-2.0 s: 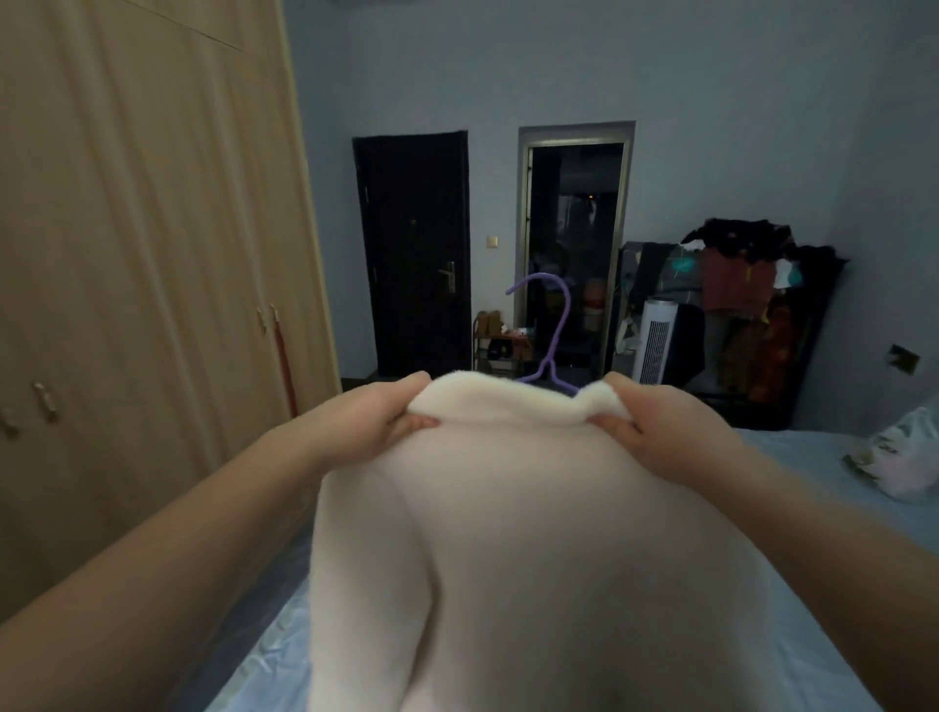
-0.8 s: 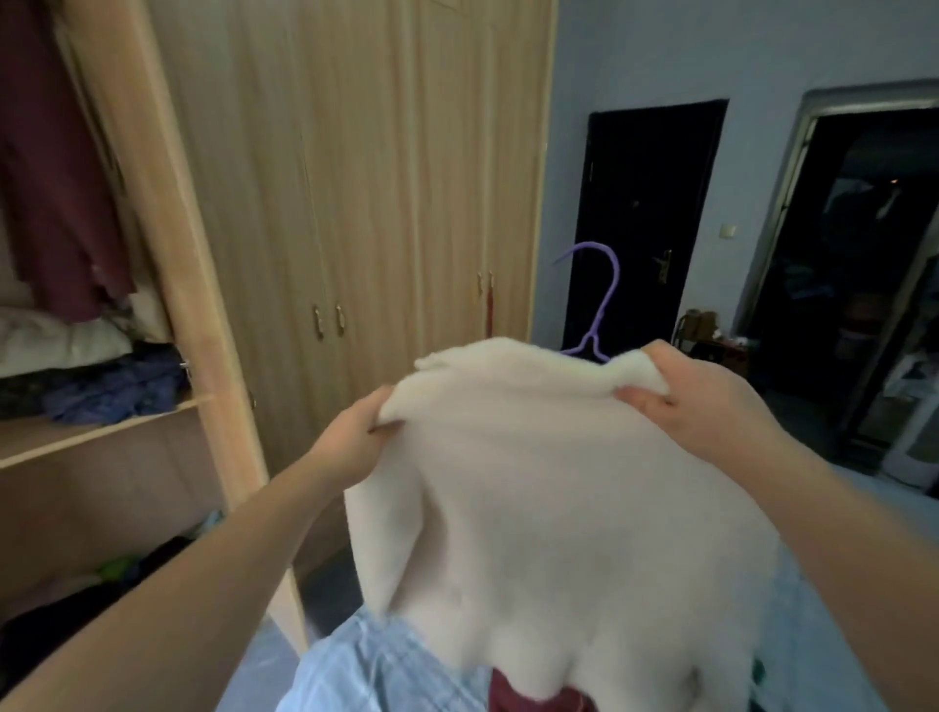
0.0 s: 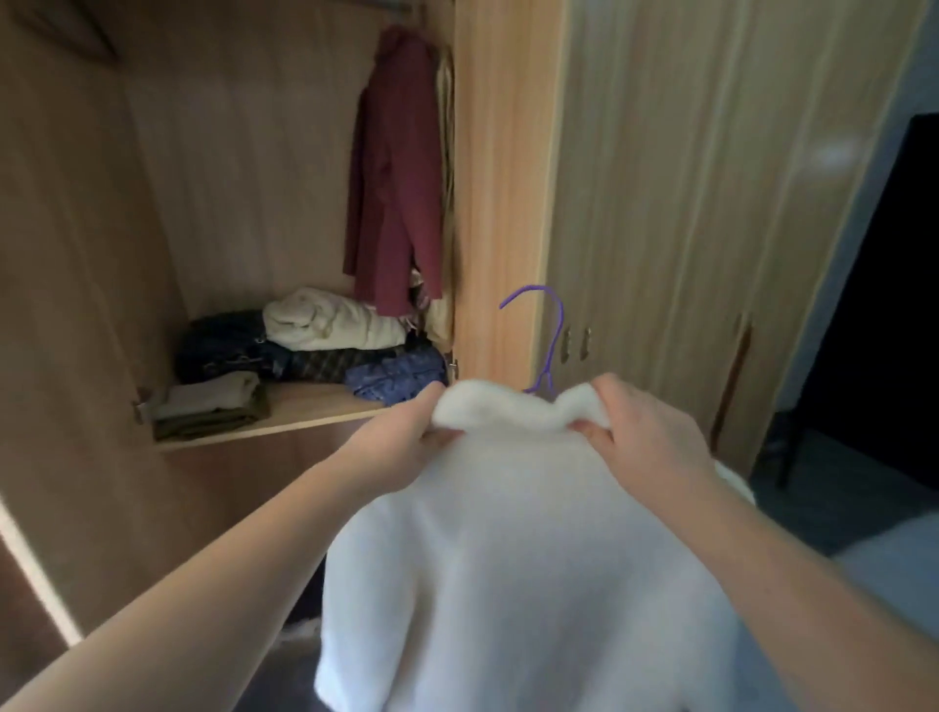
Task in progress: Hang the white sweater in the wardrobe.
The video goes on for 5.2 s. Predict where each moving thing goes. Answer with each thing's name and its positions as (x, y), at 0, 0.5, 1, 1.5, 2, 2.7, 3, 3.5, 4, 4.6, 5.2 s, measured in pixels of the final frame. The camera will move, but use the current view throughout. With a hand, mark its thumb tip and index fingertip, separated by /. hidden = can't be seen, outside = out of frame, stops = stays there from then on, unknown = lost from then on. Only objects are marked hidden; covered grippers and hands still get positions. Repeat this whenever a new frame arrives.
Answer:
white sweater: (528, 565) (401, 461) (351, 400) (333, 346) (323, 276) (335, 169) (334, 148) (361, 104) (375, 111) (347, 140) (347, 140)
purple hanger: (546, 373) (408, 304) (350, 263) (326, 233) (309, 175) (317, 83) (307, 77) (329, 16) (342, 25) (321, 39) hidden
left hand: (457, 428)/(443, 416) (326, 348)/(339, 329) (279, 294)/(289, 274) (272, 258)/(279, 244) (267, 200)/(270, 196) (293, 113)/(290, 90) (300, 103)/(298, 81) (343, 43)/(337, 13) (372, 72)/(372, 43) (352, 106)/(356, 73) (455, 346)/(479, 316)
right hand: (571, 420)/(600, 409) (465, 341)/(461, 353) (404, 308)/(386, 299) (368, 271)/(361, 250) (345, 200)/(354, 206) (354, 111)/(364, 111) (346, 109)/(351, 105) (378, 29)/(387, 33) (389, 34)/(396, 30) (375, 101)/(381, 71) (484, 382)/(515, 359)

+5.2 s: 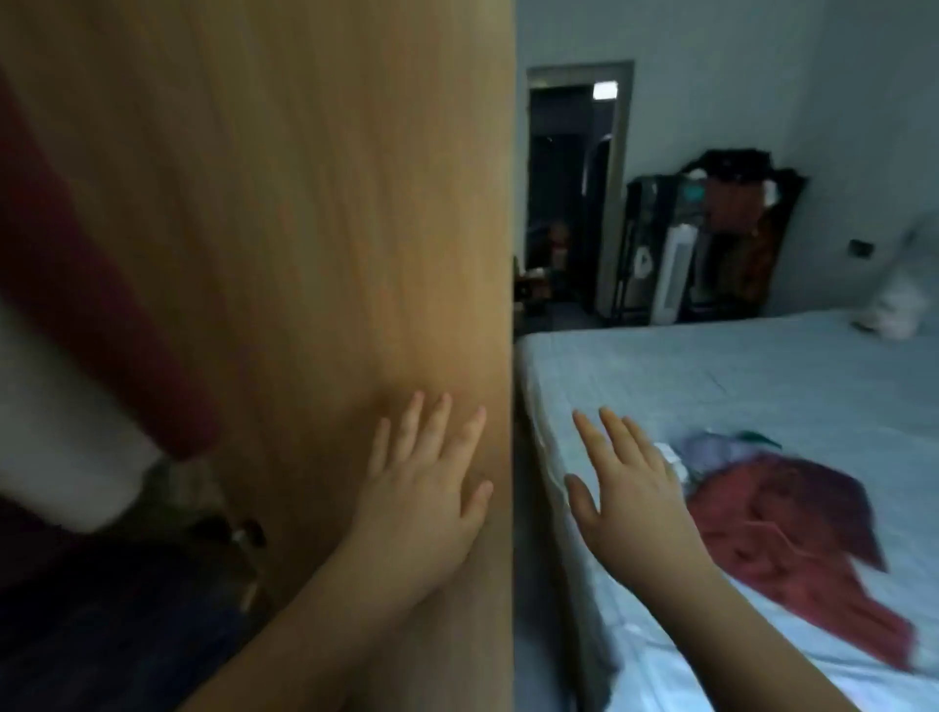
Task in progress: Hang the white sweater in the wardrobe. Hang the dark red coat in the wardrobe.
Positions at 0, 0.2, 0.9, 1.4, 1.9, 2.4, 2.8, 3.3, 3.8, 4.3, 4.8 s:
dark red coat with black dashes: (785, 536) (785, 536) (785, 536) (785, 536) (785, 536) (778, 529) (788, 509) (778, 502) (777, 510) (781, 519) (785, 509)
orange hanger: (763, 531) (763, 531) (763, 531) (763, 531) (763, 531) (775, 526) (759, 479) (731, 451) (707, 453) (721, 462) (728, 461)
left hand: (491, 475)/(479, 395) (718, 582)/(704, 507) (827, 554)/(805, 518) (790, 506)/(767, 484) (774, 511)/(752, 497) (742, 533)/(730, 513) (725, 500)/(721, 490) (714, 472)/(711, 475) (700, 477)/(699, 478) (714, 483)/(712, 486) (717, 482)/(716, 485)
right hand: (567, 482)/(580, 415) (796, 591)/(803, 524) outside/(929, 534) (871, 510)/(857, 491) (830, 498)/(807, 484) (789, 521)/(775, 521) (765, 479)/(762, 480) (769, 459)/(753, 446) (798, 468)/(780, 454) (793, 468)/(782, 458) (799, 452)/(801, 453)

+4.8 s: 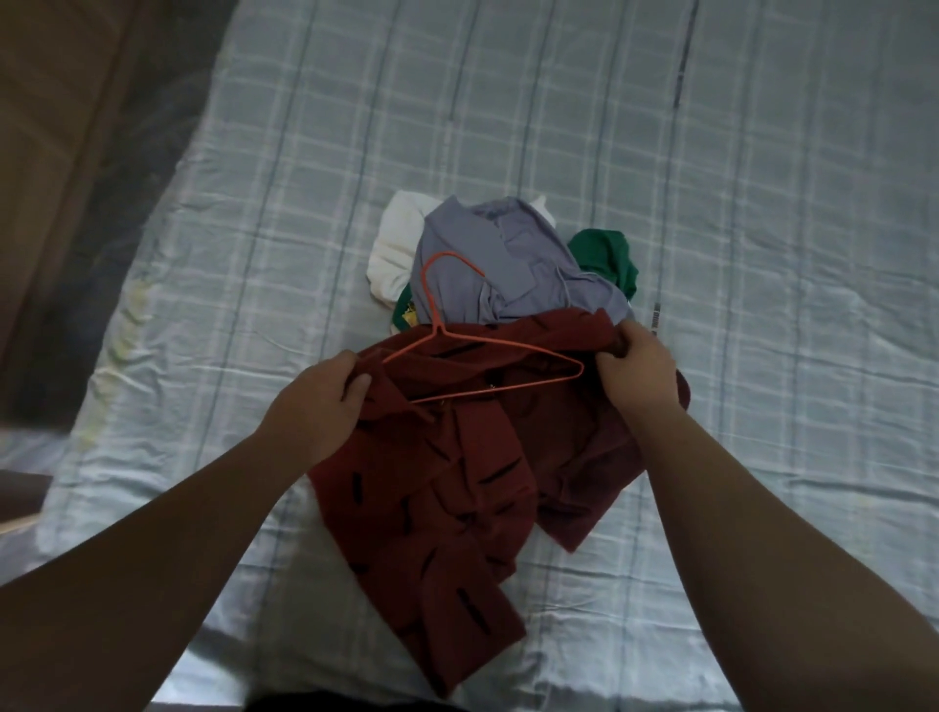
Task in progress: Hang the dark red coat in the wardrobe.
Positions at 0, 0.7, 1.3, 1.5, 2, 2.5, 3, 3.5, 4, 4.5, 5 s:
dark red coat with black dashes: (477, 448) (469, 449) (458, 463) (446, 459) (439, 495) outside hidden hidden hidden hidden hidden
orange hanger: (439, 327) (436, 304) (442, 317) (427, 295) (542, 182) hidden hidden hidden hidden hidden hidden
left hand: (365, 374)/(356, 382) (374, 372)/(364, 388) (354, 375)/(352, 374) (329, 365)/(330, 362) (231, 283)/(245, 243) unknown
right hand: (604, 356)/(610, 355) (486, 462)/(499, 397) (512, 338)/(508, 306) (511, 312)/(513, 299) (681, 337)/(664, 281) unknown

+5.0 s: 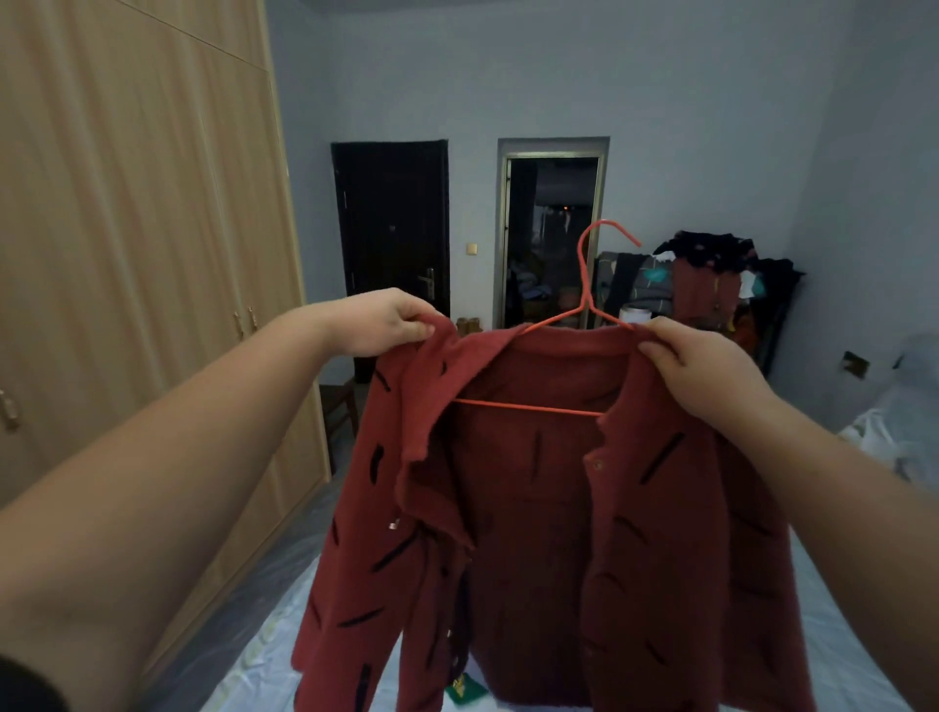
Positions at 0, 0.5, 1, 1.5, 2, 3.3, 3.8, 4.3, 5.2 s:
dark red coat with black dashes: (550, 521) (553, 521) (535, 506) (508, 510) (379, 522) hidden outside outside hidden
orange hanger: (587, 301) (596, 303) (551, 284) (476, 265) (320, 284) hidden hidden hidden hidden
left hand: (432, 332)/(452, 337) (426, 391)/(458, 360) (465, 332)/(468, 333) (444, 285)/(441, 292) (306, 320)/(317, 319) unknown
right hand: (642, 346)/(635, 338) (653, 341)/(649, 335) (607, 331)/(595, 319) (591, 320)/(584, 322) (401, 315)/(401, 323) outside outside outside unknown

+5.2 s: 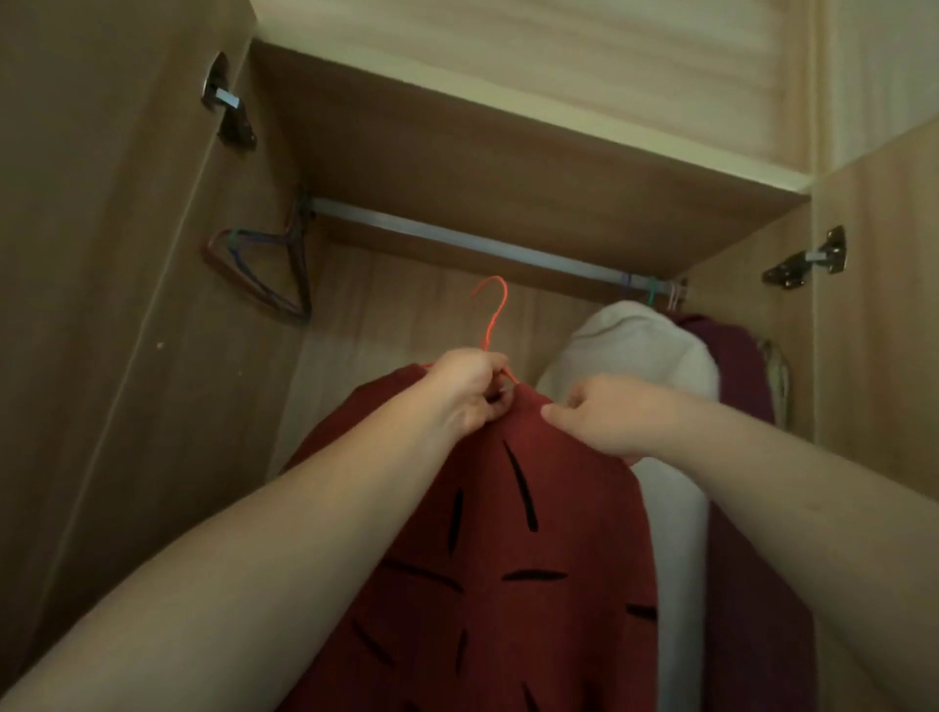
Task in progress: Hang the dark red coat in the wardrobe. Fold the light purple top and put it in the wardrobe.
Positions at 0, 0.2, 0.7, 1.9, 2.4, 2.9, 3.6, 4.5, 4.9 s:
dark red coat with black dashes: (484, 565) (469, 549) (515, 488) (605, 406) (573, 447) (627, 553) (627, 553) hidden hidden
orange hanger: (487, 349) (476, 360) (501, 344) (588, 314) (564, 319) (564, 319) hidden hidden hidden
left hand: (504, 374)/(507, 360) (490, 397)/(502, 373) (500, 414)/(526, 378) (578, 368)/(582, 341) (553, 399)/(559, 362) (566, 612)/(572, 539) unknown
right hand: (539, 404)/(573, 427) (522, 416)/(544, 432) (571, 372)/(590, 379) (626, 317)/(629, 308) (600, 380)/(605, 341) (643, 655)/(650, 578) unknown

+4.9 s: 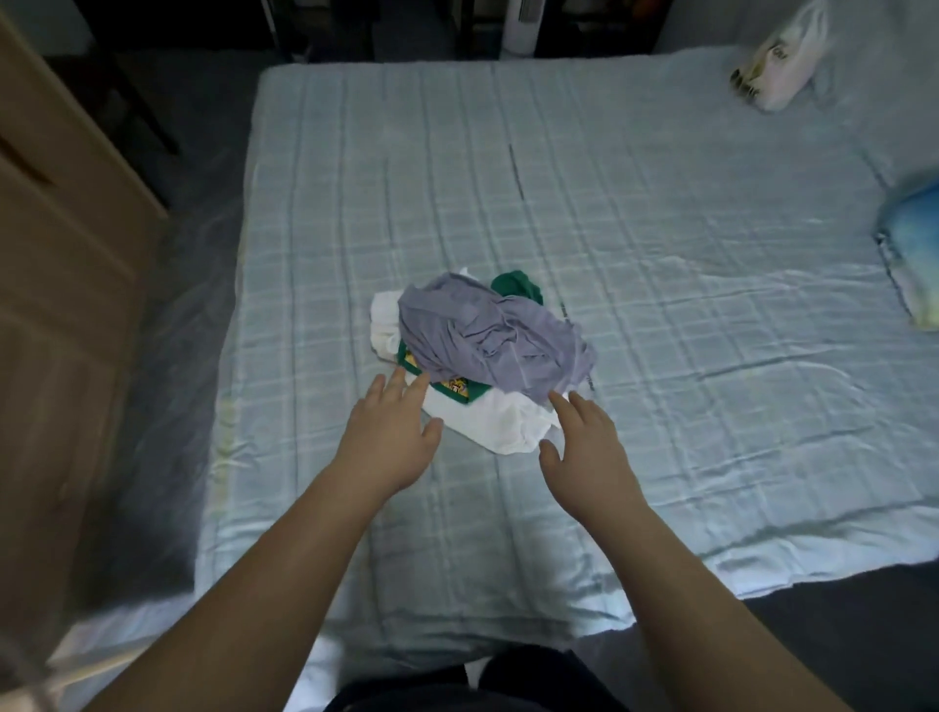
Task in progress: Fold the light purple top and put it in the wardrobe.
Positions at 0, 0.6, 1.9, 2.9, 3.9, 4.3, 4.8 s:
light purple polo top: (491, 338) (492, 327) (509, 383) (493, 390) (843, 439) outside outside
left hand: (436, 414)/(420, 363) (501, 382)/(496, 355) (480, 557)/(485, 545) (462, 456)/(464, 453) (860, 373)/(880, 376) outside outside
right hand: (545, 443)/(554, 394) (523, 385)/(524, 357) (538, 478)/(526, 475) (483, 359)/(476, 360) outside outside outside

